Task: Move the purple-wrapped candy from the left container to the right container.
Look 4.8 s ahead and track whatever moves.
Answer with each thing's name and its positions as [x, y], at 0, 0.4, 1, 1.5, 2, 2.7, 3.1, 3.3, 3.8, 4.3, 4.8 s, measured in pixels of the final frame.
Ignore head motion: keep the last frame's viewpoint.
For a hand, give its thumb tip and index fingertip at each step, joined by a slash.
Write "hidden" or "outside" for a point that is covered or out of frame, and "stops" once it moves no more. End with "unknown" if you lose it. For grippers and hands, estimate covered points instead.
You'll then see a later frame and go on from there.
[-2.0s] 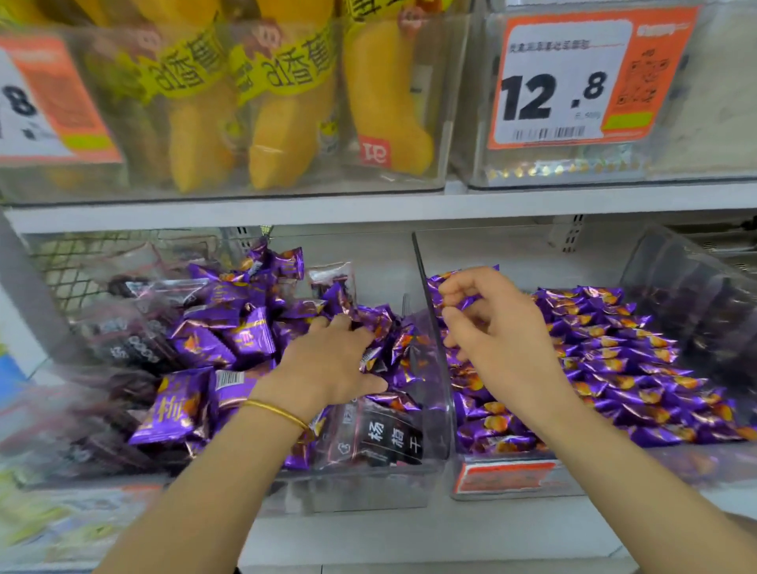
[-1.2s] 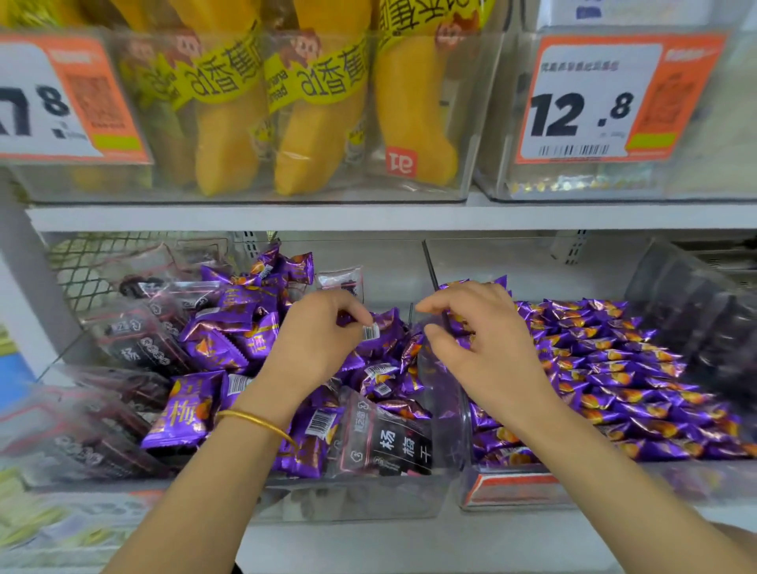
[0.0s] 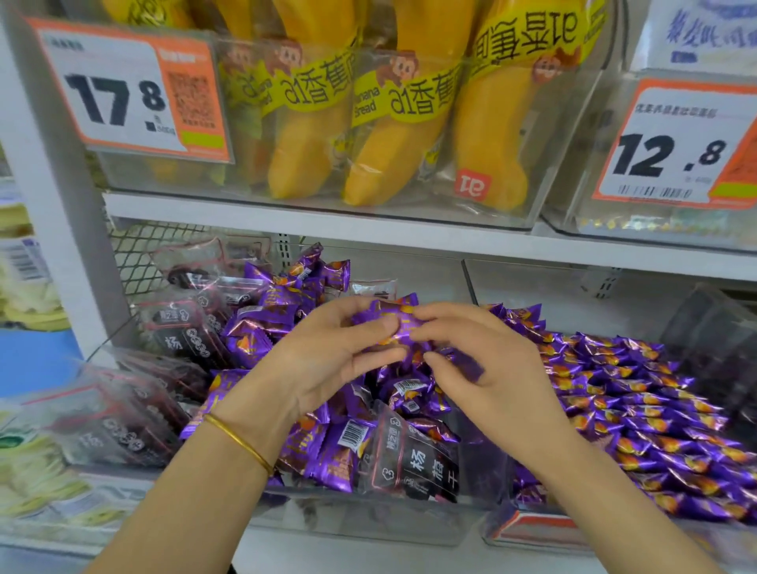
bunch of purple-wrapped candies: [392, 324] [355, 298] [493, 333] [656, 424] [647, 475] [625, 480] [627, 482] [632, 481] [685, 475] [668, 453] [638, 479]
left hand: [400, 320]/[403, 309] [351, 294]/[338, 267] [480, 341]/[497, 297] [621, 393]/[663, 374] [608, 448]/[612, 433] [568, 429]/[602, 440] [579, 431]/[582, 431] [578, 449]/[567, 434] [610, 411]/[608, 413] [615, 430]/[642, 390] [591, 438]/[603, 444]
right hand: [430, 348]/[408, 330] [421, 398]/[406, 365] [506, 388]/[532, 375] [694, 479]/[716, 417] [690, 508]/[686, 461] [675, 503]/[642, 464] [675, 511]/[666, 485] [690, 510]/[686, 488] [750, 516]/[744, 488] outside/[746, 498] [681, 501]/[669, 479]

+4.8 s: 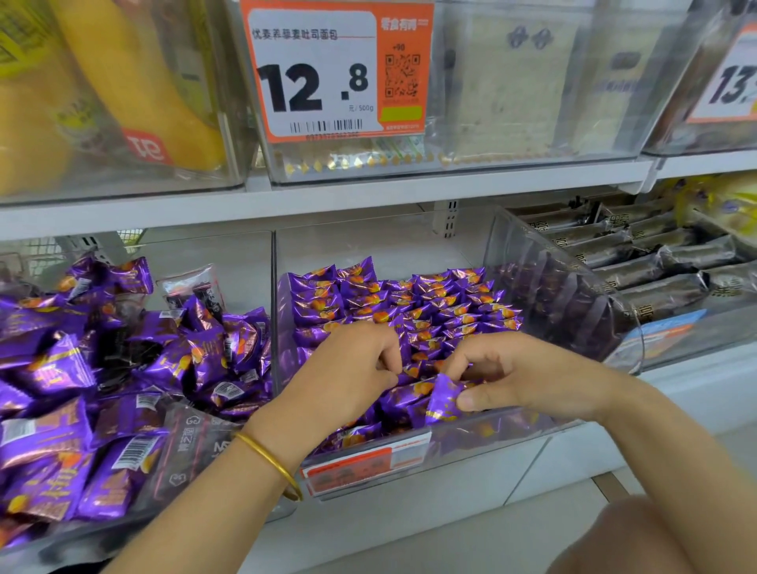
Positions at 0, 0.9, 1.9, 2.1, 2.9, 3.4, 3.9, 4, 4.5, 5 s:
bunch of purple-wrapped candies: [431, 396] [425, 403] [404, 396] [411, 395] hidden hidden hidden hidden hidden hidden
bunch of purple-wrapped candies: hidden hidden hidden hidden [104, 482] [61, 463] [128, 373] [128, 374] [103, 351] [98, 328]
left hand: [394, 373]/[400, 376] [401, 402]/[394, 391] [391, 361]/[389, 368] [358, 340]/[362, 338] [205, 314]/[225, 287] [18, 540]/[99, 382] [119, 459]/[120, 385] [123, 452]/[121, 392] [116, 416]/[103, 359] [22, 342]/[63, 351]
right hand: [456, 405]/[449, 389] [457, 407]/[449, 401] [408, 412]/[404, 416] [435, 350]/[421, 348] [297, 339]/[262, 325] [113, 508]/[124, 411] [121, 390]/[129, 337] [119, 398]/[116, 348] [126, 360]/[141, 312] [116, 330]/[134, 310]

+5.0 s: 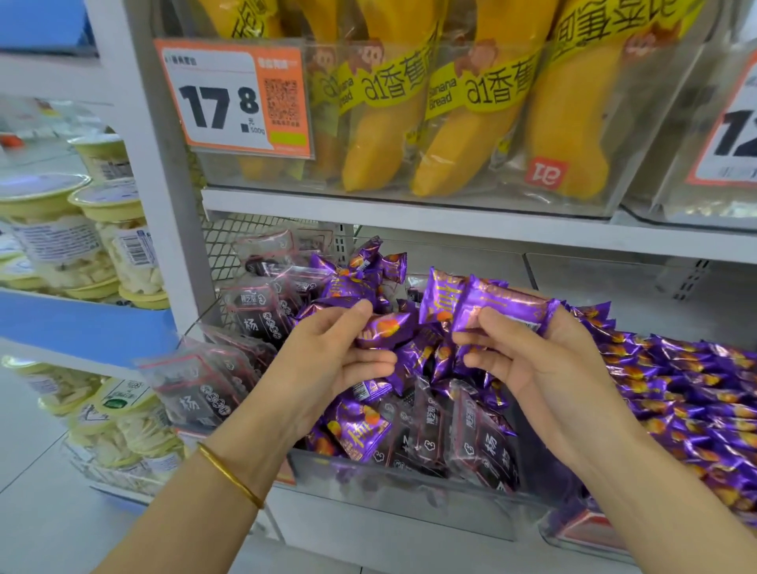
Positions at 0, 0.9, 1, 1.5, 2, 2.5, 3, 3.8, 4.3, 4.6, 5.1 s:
bunch of purple-wrapped candies: [461, 314] [438, 330] [429, 335] [421, 340] [349, 315] [359, 311] [586, 361] outside outside [674, 320] [670, 328]
left hand: [374, 304]/[387, 318] [402, 321]/[403, 310] [406, 322]/[409, 311] [397, 318]/[418, 316] [352, 313]/[358, 288] [363, 314]/[366, 279] [565, 350]/[560, 313] [740, 349]/[722, 316] [620, 295]/[621, 268] [606, 309]/[623, 291] [612, 313]/[626, 295]
right hand: [483, 321]/[469, 304] [458, 334]/[457, 307] [452, 341]/[454, 308] [443, 361]/[449, 355] [386, 401]/[392, 412] [413, 403]/[442, 388] [579, 398]/[607, 373] outside/[724, 334] [745, 359]/outside [656, 338]/[667, 310] [662, 353]/[657, 310]

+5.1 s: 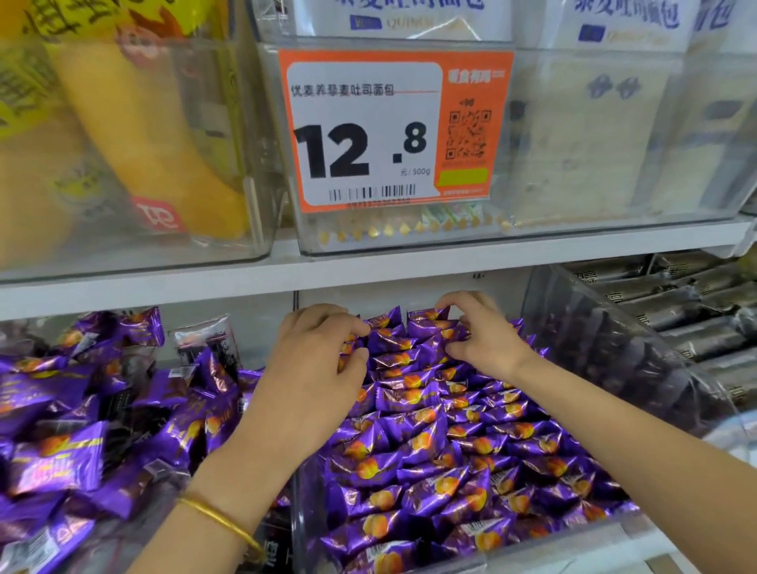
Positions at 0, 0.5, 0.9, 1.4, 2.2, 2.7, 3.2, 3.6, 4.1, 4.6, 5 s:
bunch of purple-wrapped candies: hidden hidden [246, 408] [281, 396] [229, 388] [118, 450] [148, 405] [151, 404] [155, 410] [131, 416] [139, 430]
left hand: [362, 337]/[375, 313] [338, 322]/[359, 307] [188, 347]/[215, 323] [304, 433]/[292, 342] [250, 383]/[248, 340] [176, 423]/[167, 364] [153, 388]/[164, 341] [145, 372]/[161, 357] [138, 369]/[163, 377] [156, 401]/[153, 343] [123, 370]/[177, 342]
right hand: [445, 347]/[435, 306] [424, 354]/[419, 316] [435, 342]/[430, 303] [368, 387]/[348, 361] [343, 376]/[319, 358] [150, 429]/[154, 387] [205, 417]/[190, 388] [209, 408]/[210, 383] [240, 411]/[201, 404] [224, 435]/[195, 396] [196, 445]/[188, 389]

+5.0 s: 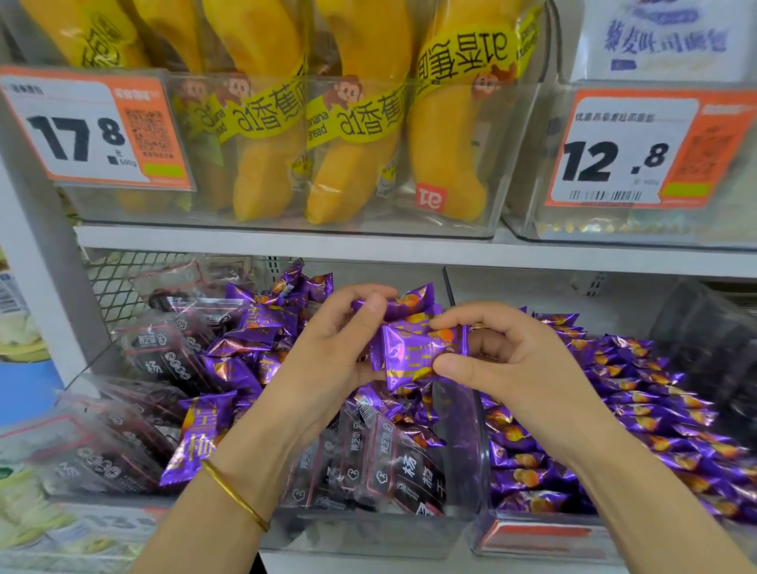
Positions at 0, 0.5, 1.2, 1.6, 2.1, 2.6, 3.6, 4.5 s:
bunch of purple-wrapped candies: [414, 341] [428, 334] [490, 341] [640, 347] [591, 369] [583, 372] [584, 373] hidden
left hand: [386, 302]/[402, 293] [431, 361]/[423, 311] [497, 358]/[478, 293] [513, 329]/[517, 295] [511, 332]/[522, 310] [510, 330]/[521, 312] [469, 307]/[485, 297] [436, 439]/[443, 373]
right hand: [428, 366]/[429, 324] [443, 368]/[446, 305] [497, 375]/[502, 326] [642, 362]/[653, 329] [592, 390]/[583, 359] [583, 403]/[573, 350] [584, 389]/[595, 326] [529, 358]/[529, 312]

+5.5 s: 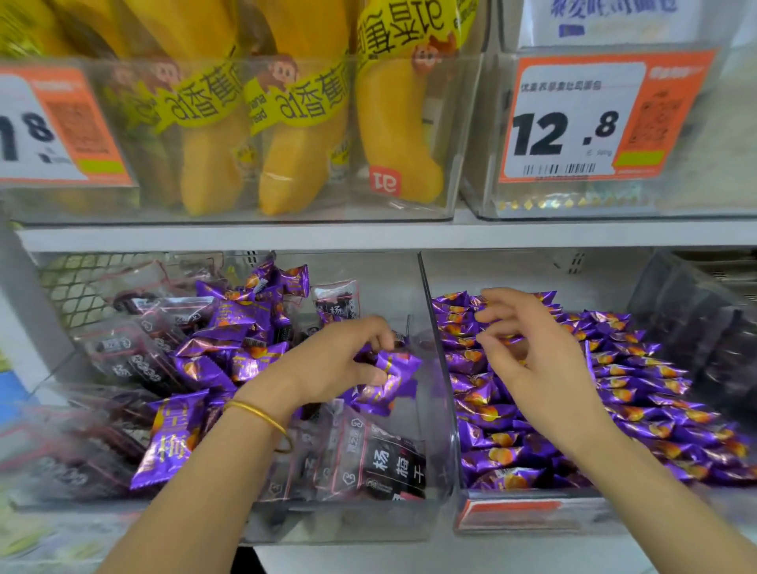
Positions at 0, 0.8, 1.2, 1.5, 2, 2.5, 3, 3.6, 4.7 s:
bunch of purple-wrapped candies: [384, 376] [384, 340] [405, 315] [395, 322] [395, 326] [399, 329] [449, 329] [672, 359] [595, 391]
left hand: [384, 377]/[391, 352] [377, 336]/[380, 323] [351, 330]/[355, 334] [341, 317]/[355, 315] [368, 327]/[355, 305] [382, 302]/[387, 297] [467, 337]/[432, 277] [508, 323]/[526, 294] [412, 302]/[432, 282]
right hand: [484, 337]/[475, 294] [379, 338]/[391, 289] [406, 314]/[411, 288] [406, 326]/[412, 303] [421, 342]/[408, 296] [421, 338]/[406, 296] [447, 367]/[438, 295] [668, 393]/[667, 347] [591, 419]/[583, 354]

